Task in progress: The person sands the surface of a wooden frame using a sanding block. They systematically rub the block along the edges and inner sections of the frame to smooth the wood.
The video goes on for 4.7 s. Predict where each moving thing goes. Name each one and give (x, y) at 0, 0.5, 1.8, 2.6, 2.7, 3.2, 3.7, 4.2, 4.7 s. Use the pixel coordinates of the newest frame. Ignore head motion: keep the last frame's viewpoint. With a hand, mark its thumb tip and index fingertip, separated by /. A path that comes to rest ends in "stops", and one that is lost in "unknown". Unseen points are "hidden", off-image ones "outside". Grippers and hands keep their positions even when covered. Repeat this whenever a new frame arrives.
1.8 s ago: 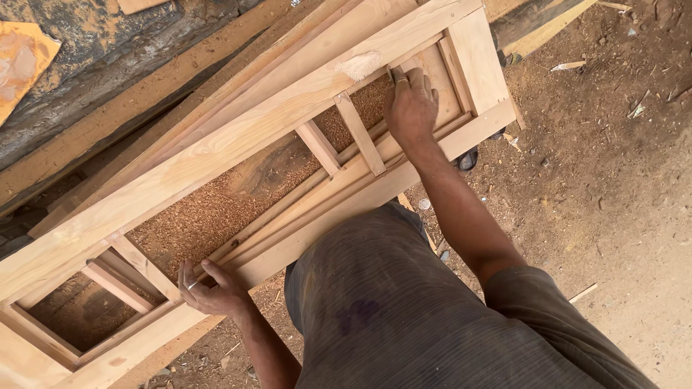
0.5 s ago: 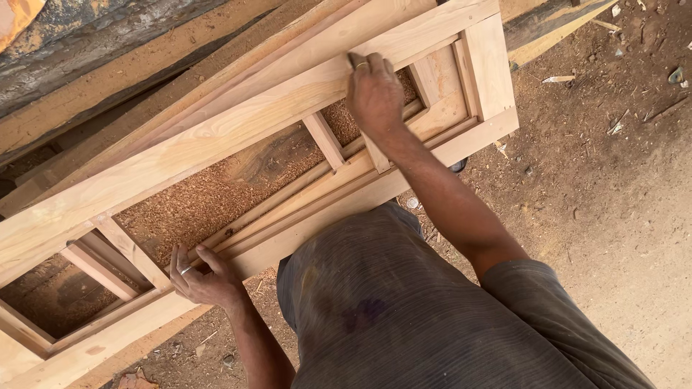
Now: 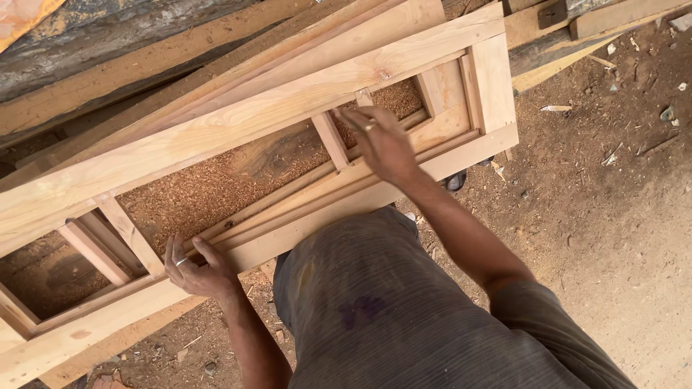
small dark flat sanding block / scraper: (348, 115) (368, 104) (378, 111) (372, 115) (379, 100) (371, 94) (370, 91) (372, 108) (353, 90)
right hand: (353, 128)/(343, 114) (377, 112)/(359, 99) (382, 113)/(371, 106) (376, 113)/(365, 105) (389, 107)/(376, 95) (383, 106)/(371, 87) (374, 102)/(367, 82) (373, 113)/(369, 113) (350, 86)/(347, 86)

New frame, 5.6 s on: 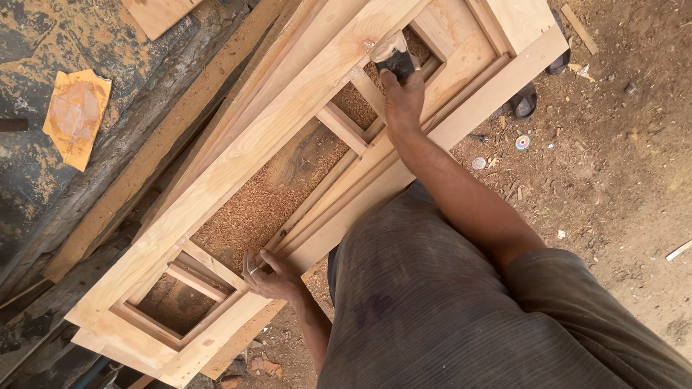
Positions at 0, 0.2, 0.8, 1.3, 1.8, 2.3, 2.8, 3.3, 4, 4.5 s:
small dark flat sanding block / scraper: (394, 59) (374, 69) (342, 100) (422, 95) (533, 68) outside outside outside outside outside
left hand: (258, 251)/(255, 252) (259, 250)/(253, 252) (257, 250)/(252, 252) (266, 249)/(261, 252) (270, 247)/(264, 248) (267, 237)/(262, 239) (285, 231)/(282, 233) stops
right hand: (379, 77)/(385, 68) (361, 79)/(374, 66) (332, 113)/(341, 95) (428, 101)/(425, 90) (535, 81)/(550, 60) outside outside outside outside outside

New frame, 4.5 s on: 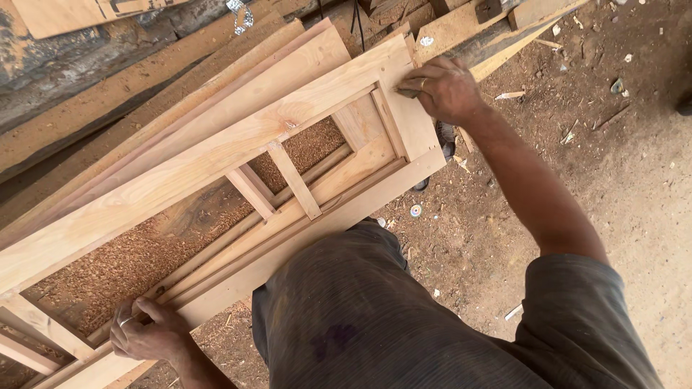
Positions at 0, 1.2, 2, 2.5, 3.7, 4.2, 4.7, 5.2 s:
small dark flat sanding block / scraper: (410, 88) (389, 80) (368, 70) (368, 79) (362, 97) (352, 97) (352, 100) (383, 131)
left hand: (135, 303)/(137, 300) (137, 300)/(138, 299) (140, 305)/(142, 303) (143, 305)/(143, 304) (146, 306)/(146, 309) stops
right hand: (416, 87)/(401, 84) (401, 80)/(389, 75) (374, 84)/(368, 63) (372, 93)/(369, 80) (358, 113)/(372, 91) (345, 118)/(366, 90) (350, 122)/(366, 96) (383, 137)/(391, 129)

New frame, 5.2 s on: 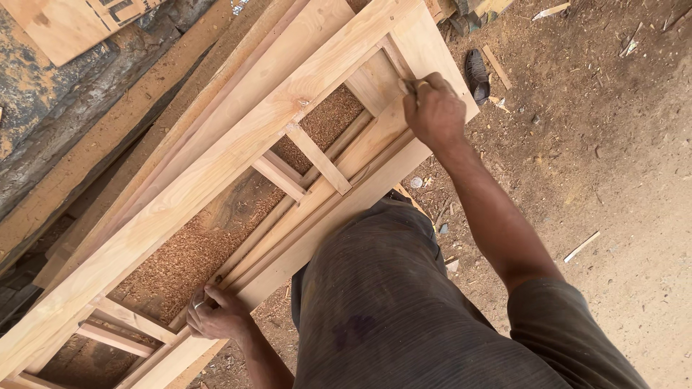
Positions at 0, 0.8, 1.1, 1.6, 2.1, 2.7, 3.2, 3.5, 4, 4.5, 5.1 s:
small dark flat sanding block / scraper: (408, 86) (378, 53) (366, 74) (379, 72) (396, 84) (379, 55) (393, 49) (403, 67) (392, 52) (370, 84) (387, 73)
right hand: (409, 93)/(417, 83) (386, 66)/(389, 48) (377, 81)/(376, 66) (382, 81)/(383, 77) (398, 85)/(392, 86) (384, 57)/(374, 60) (392, 61)/(383, 57) (398, 74)/(395, 74) (386, 56)/(394, 52) (369, 85)/(373, 81) (377, 78)/(382, 70)

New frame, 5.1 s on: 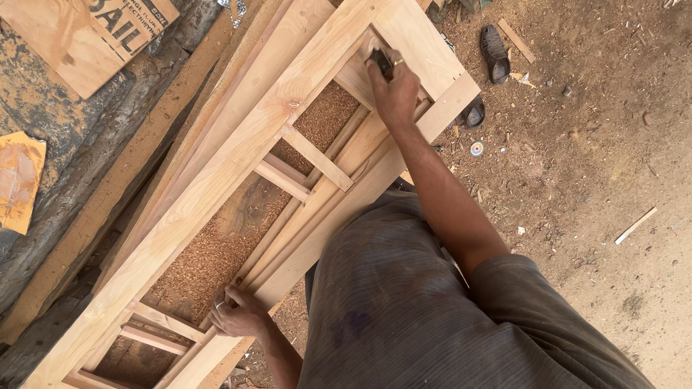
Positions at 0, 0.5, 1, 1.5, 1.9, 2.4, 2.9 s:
small dark flat sanding block / scraper: (378, 59) (490, 68) (478, 79) (487, 98) (488, 100) (459, 37) (432, 132)
left hand: (225, 288)/(226, 288) (233, 283)/(234, 282) (240, 283)/(243, 282) (244, 291)/(245, 286) (245, 273)/(244, 269) (260, 239)/(252, 239) (284, 153)/(268, 161)
right hand: (368, 66)/(374, 58) (486, 78)/(486, 68) (488, 83)/(480, 75) (493, 103)/(479, 95) (495, 98)/(487, 87) (471, 37)/(452, 31) (445, 131)/(430, 127)

